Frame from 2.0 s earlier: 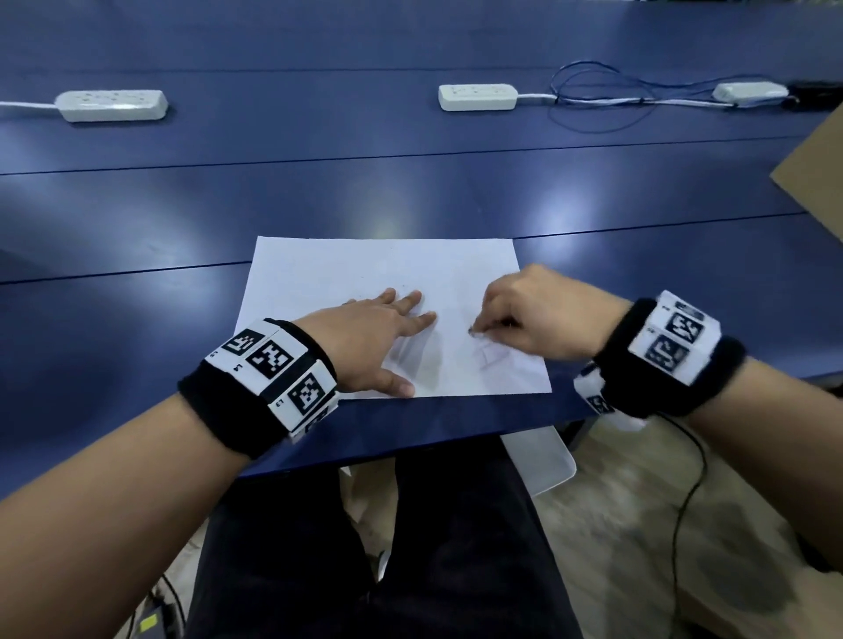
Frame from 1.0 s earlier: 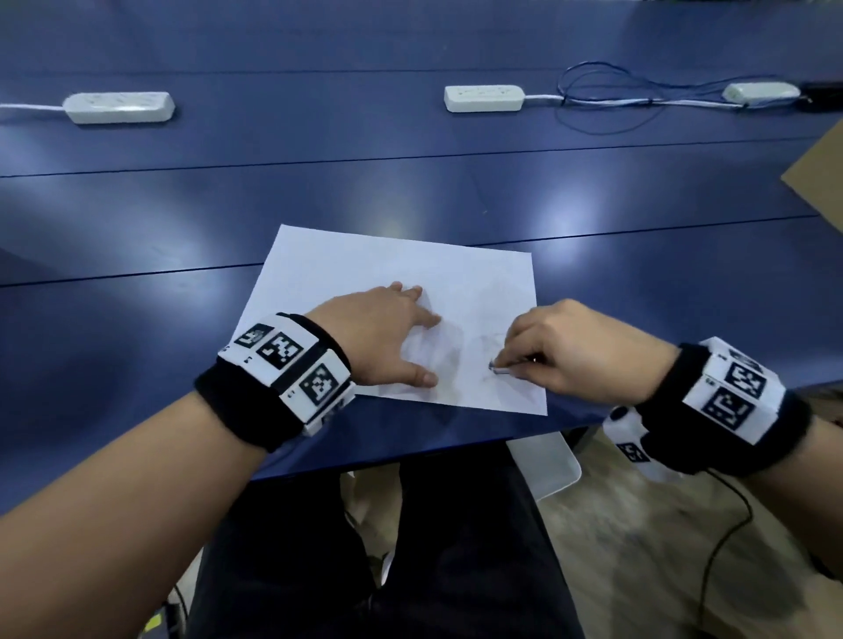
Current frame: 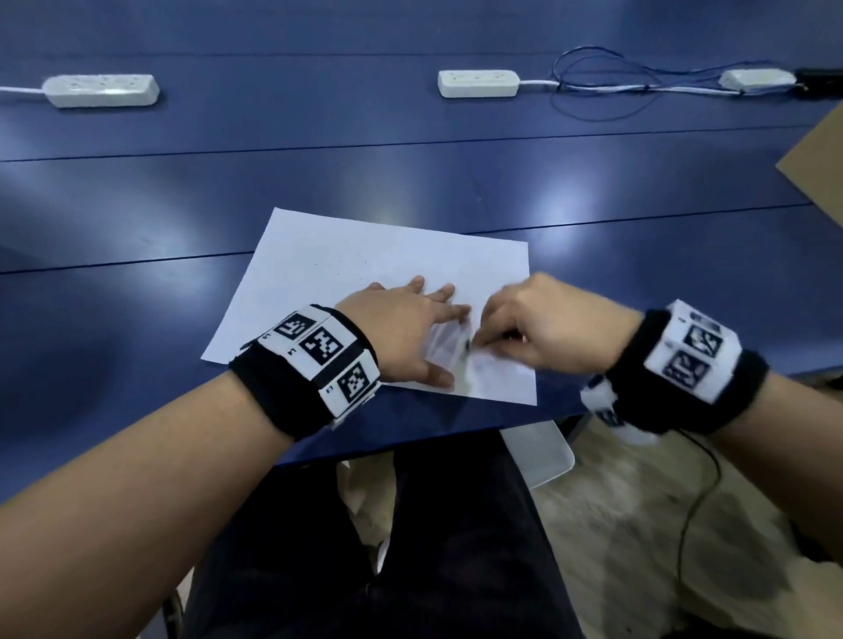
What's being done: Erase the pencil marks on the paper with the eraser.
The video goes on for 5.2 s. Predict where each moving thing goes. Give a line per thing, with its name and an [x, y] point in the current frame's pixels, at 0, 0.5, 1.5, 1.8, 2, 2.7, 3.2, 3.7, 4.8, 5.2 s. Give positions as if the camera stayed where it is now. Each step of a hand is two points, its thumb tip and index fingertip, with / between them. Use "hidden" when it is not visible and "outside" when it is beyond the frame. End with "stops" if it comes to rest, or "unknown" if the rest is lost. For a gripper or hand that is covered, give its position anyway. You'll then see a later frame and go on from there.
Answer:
small white eraser: [472, 347] [467, 381] [493, 317] [496, 327] [492, 343] [493, 307] [494, 349] [494, 362] [497, 366] [503, 365]
right hand: [493, 349]/[475, 353] [487, 387]/[471, 390] [506, 313]/[491, 316] [509, 327]/[492, 334] [512, 348]/[493, 350] [510, 305]/[491, 308] [511, 350]/[493, 357] [513, 364]/[494, 367] [512, 372]/[496, 375] [518, 365]/[502, 369]

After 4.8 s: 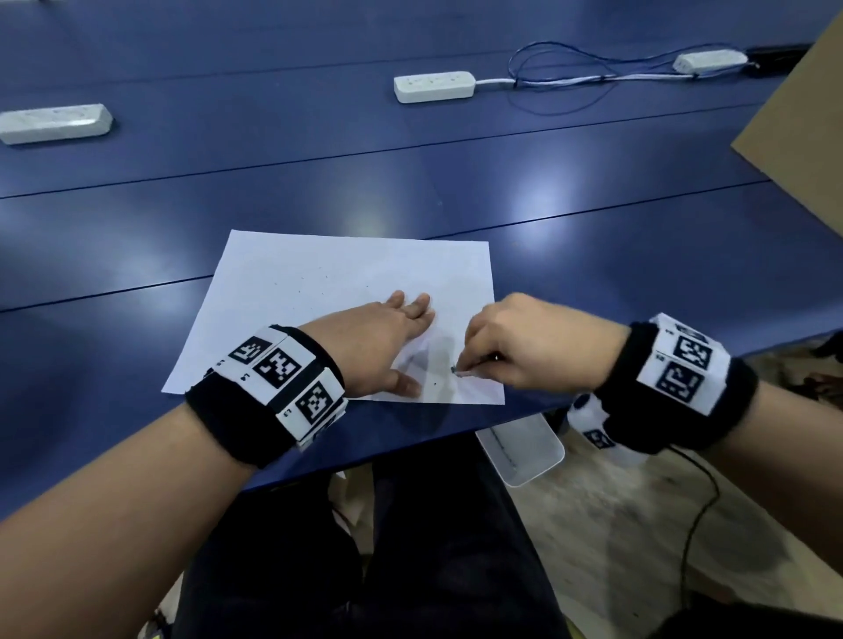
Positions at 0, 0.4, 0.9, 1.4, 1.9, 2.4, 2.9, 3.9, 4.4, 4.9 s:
small white eraser: [460, 370] [466, 369] [470, 313] [473, 327] [478, 365] [476, 361] [480, 313] [481, 365] [488, 338] [492, 317]
left hand: [423, 387]/[437, 302] [423, 388]/[437, 303] [422, 387]/[439, 302] [421, 386]/[438, 303] [423, 388]/[435, 304] [463, 386]/[471, 295] [463, 384]/[465, 288] stops
right hand: [473, 375]/[460, 379] [479, 368]/[466, 373] [482, 311]/[467, 316] [492, 328]/[474, 334] [492, 365]/[474, 370] [492, 358]/[472, 364] [494, 311]/[477, 315] [499, 367]/[485, 372] [502, 336]/[486, 340] [503, 313]/[490, 315]

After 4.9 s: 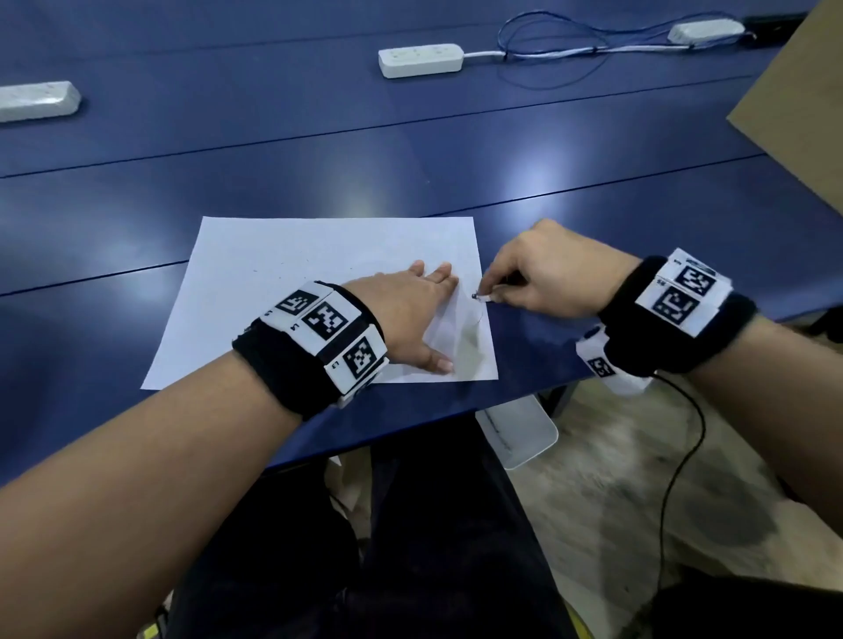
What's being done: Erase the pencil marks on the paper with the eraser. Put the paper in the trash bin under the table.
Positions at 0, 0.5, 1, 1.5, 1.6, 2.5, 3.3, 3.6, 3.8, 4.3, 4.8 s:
small white eraser: [482, 298] [484, 332] [488, 309] [482, 310] [479, 341] [480, 297] [484, 311] [474, 285] [461, 348] [531, 209] [536, 223]
left hand: [450, 368]/[455, 269] [448, 368]/[461, 271] [450, 368]/[464, 270] [451, 367]/[462, 269] [449, 370]/[462, 272] [451, 368]/[462, 270] [449, 368]/[461, 271] [450, 370]/[461, 273] [451, 370]/[460, 271] [235, 267]/[196, 227] [263, 305]/[196, 306]
right hand: [493, 293]/[480, 296] [504, 328]/[484, 333] [502, 305]/[483, 311] [500, 309]/[480, 313] [500, 345]/[481, 351] [494, 294]/[478, 296] [498, 313]/[481, 317] [489, 281]/[473, 282] [482, 354]/[464, 355] [534, 215]/[535, 205] [453, 258]/[477, 264]

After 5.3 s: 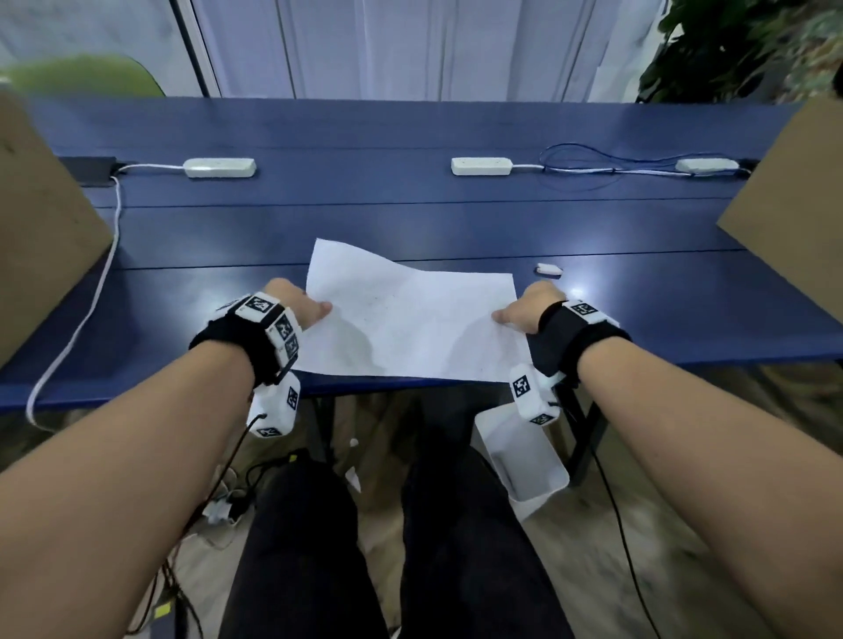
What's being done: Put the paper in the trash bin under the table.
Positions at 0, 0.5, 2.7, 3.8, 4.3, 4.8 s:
white sheet of paper: [408, 321] [460, 384] [504, 425] [489, 435] [481, 451] [447, 460]
left hand: [329, 300]/[295, 307] [358, 392]/[340, 405] [481, 399]/[479, 403] [460, 406]/[439, 409] [421, 438]/[399, 453] [325, 450]/[316, 462]
right hand: [490, 316]/[522, 314] [568, 389]/[580, 393] [531, 393]/[512, 403] [553, 433]/[543, 443] [557, 444]/[562, 457] [588, 429]/[593, 445]

